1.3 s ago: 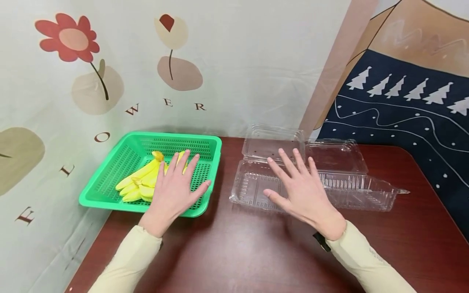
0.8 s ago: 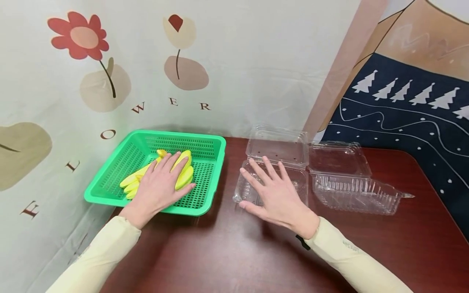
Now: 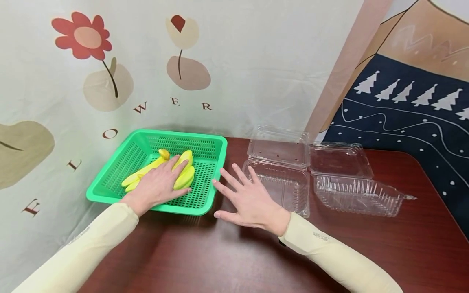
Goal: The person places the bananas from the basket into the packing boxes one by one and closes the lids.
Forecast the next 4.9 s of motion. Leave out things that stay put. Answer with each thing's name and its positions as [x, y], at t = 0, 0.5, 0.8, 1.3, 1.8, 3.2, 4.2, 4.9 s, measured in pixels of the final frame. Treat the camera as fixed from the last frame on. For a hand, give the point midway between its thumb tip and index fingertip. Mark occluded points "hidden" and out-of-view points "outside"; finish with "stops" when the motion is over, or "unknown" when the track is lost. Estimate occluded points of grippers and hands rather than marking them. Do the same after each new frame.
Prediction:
yellow banana bunch: [174, 177] [176, 177] [177, 177] [177, 174] [175, 167] [228, 166] [265, 176] [277, 189]
left hand: [181, 175] [183, 176] [183, 178] [178, 172] [173, 163] [224, 164] [260, 178] [273, 189]
right hand: [208, 198] [203, 203] [203, 204] [203, 203] [203, 201] [257, 195] [297, 189] [299, 195]

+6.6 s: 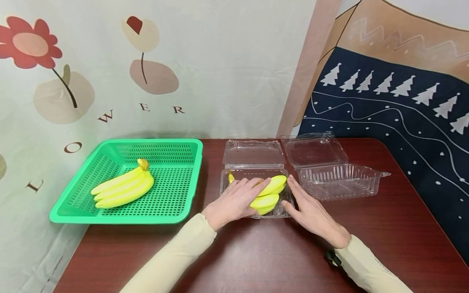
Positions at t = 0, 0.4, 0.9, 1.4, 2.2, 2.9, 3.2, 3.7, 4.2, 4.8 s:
left hand: [257, 198] [257, 198] [259, 198] [259, 196] [242, 177] [227, 163] [225, 160] [222, 158] [218, 157] [221, 161]

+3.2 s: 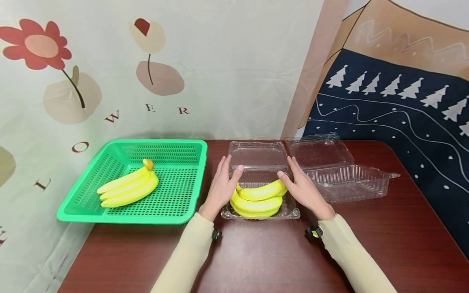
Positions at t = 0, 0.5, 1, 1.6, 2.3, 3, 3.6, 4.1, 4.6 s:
left hand: [229, 161] [226, 159] [222, 157] [225, 162] [228, 163] [225, 160] [219, 158] [216, 161] [214, 166]
right hand: [278, 165] [277, 162] [279, 160] [279, 159] [279, 158] [279, 157] [282, 158] [285, 162] [290, 170]

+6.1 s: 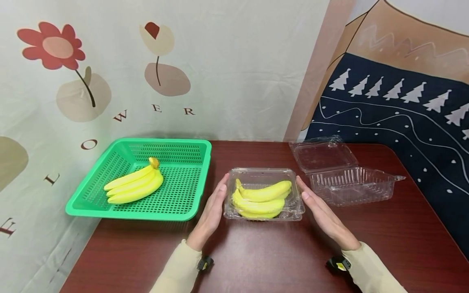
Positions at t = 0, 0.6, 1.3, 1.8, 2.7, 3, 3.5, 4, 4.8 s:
left hand: [220, 180] [220, 186] [224, 197] [223, 200] [223, 200] [223, 199] [223, 198] [222, 196] [223, 191]
right hand: [295, 186] [290, 192] [289, 200] [290, 201] [289, 201] [288, 200] [288, 199] [289, 194] [286, 194]

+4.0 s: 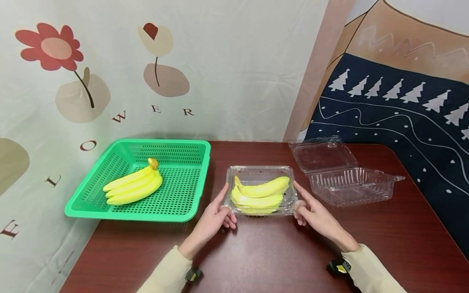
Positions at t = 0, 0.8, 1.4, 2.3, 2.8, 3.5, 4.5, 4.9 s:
yellow banana bunch: [259, 195] [259, 195] [258, 194] [256, 186] stops
clear plastic clamshell box: [260, 191] [261, 191] [261, 190] [258, 181] stops
left hand: [222, 196] [222, 192] [223, 190] [223, 180] [223, 179] [226, 181] [202, 178] [183, 178]
right hand: [288, 195] [285, 195] [283, 193] [279, 184] [279, 184] [280, 184] [253, 190] [232, 194]

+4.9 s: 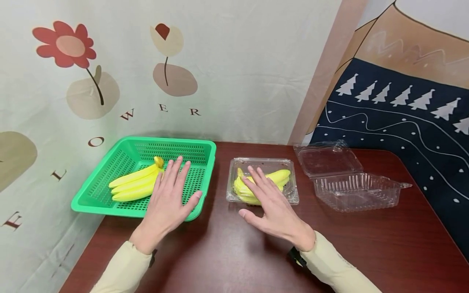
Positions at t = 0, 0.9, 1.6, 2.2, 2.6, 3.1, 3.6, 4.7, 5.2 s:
yellow banana bunch: [140, 183] [140, 183] [140, 183] [142, 180] [144, 178] [146, 175] [147, 175] [149, 172] [153, 169]
left hand: [188, 177] [152, 174] [151, 171] [152, 174] [155, 178] [150, 180] [151, 177] [152, 174] [156, 171]
right hand: [237, 195] [196, 213] [187, 218] unknown

